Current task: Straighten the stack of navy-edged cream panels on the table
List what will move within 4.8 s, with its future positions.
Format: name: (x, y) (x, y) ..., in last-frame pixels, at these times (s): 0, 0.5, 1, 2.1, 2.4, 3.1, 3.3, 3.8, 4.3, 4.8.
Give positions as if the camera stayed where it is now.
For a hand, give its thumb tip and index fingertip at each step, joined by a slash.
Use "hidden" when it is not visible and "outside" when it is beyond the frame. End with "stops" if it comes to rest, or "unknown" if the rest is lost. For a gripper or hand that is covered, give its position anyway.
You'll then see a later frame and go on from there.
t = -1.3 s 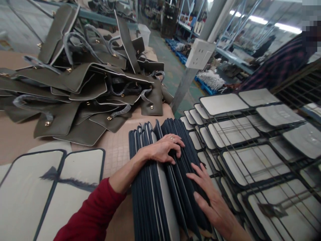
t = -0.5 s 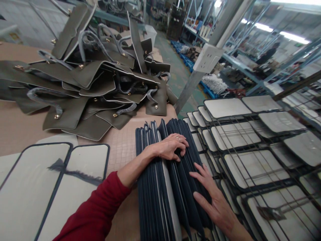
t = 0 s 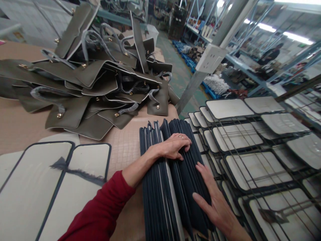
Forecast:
left hand: (182, 159)/(186, 153) (193, 153)/(194, 150) (193, 156)/(196, 154) stops
right hand: (195, 192)/(198, 169) (197, 187)/(203, 166) (202, 192)/(202, 172) (188, 204)/(184, 194) (192, 206)/(182, 203) (190, 205)/(183, 202) (195, 209)/(182, 204) (189, 206)/(182, 199) (187, 208)/(182, 199) (191, 212)/(181, 202)

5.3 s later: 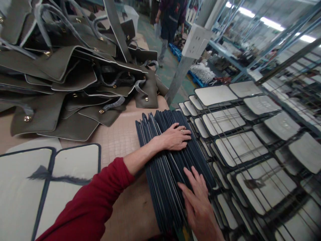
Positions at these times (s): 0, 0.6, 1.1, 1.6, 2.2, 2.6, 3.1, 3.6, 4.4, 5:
right hand: (188, 194)/(177, 186) (185, 194)/(177, 186) (189, 195)/(178, 190) (186, 197)/(180, 188) (184, 197)/(179, 195) (189, 199)/(177, 196) (184, 201)/(176, 192) (183, 202)/(176, 193) (181, 205)/(176, 197) (183, 204)/(176, 197)

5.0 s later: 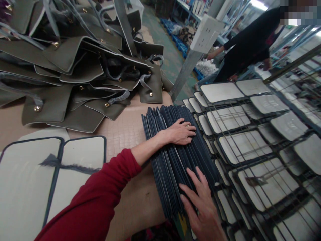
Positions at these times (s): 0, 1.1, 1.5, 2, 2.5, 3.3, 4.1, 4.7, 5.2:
right hand: (186, 196)/(180, 189) (186, 196)/(180, 188) (191, 196)/(180, 190) (184, 197)/(180, 191) (183, 198)/(179, 191) (182, 199)/(178, 194) stops

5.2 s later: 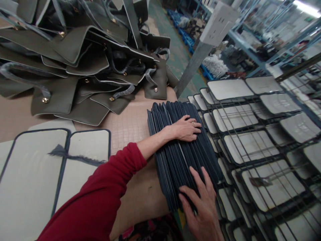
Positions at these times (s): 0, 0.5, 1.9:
right hand: (187, 194)/(181, 191) (184, 196)/(177, 190) (179, 195)/(177, 192)

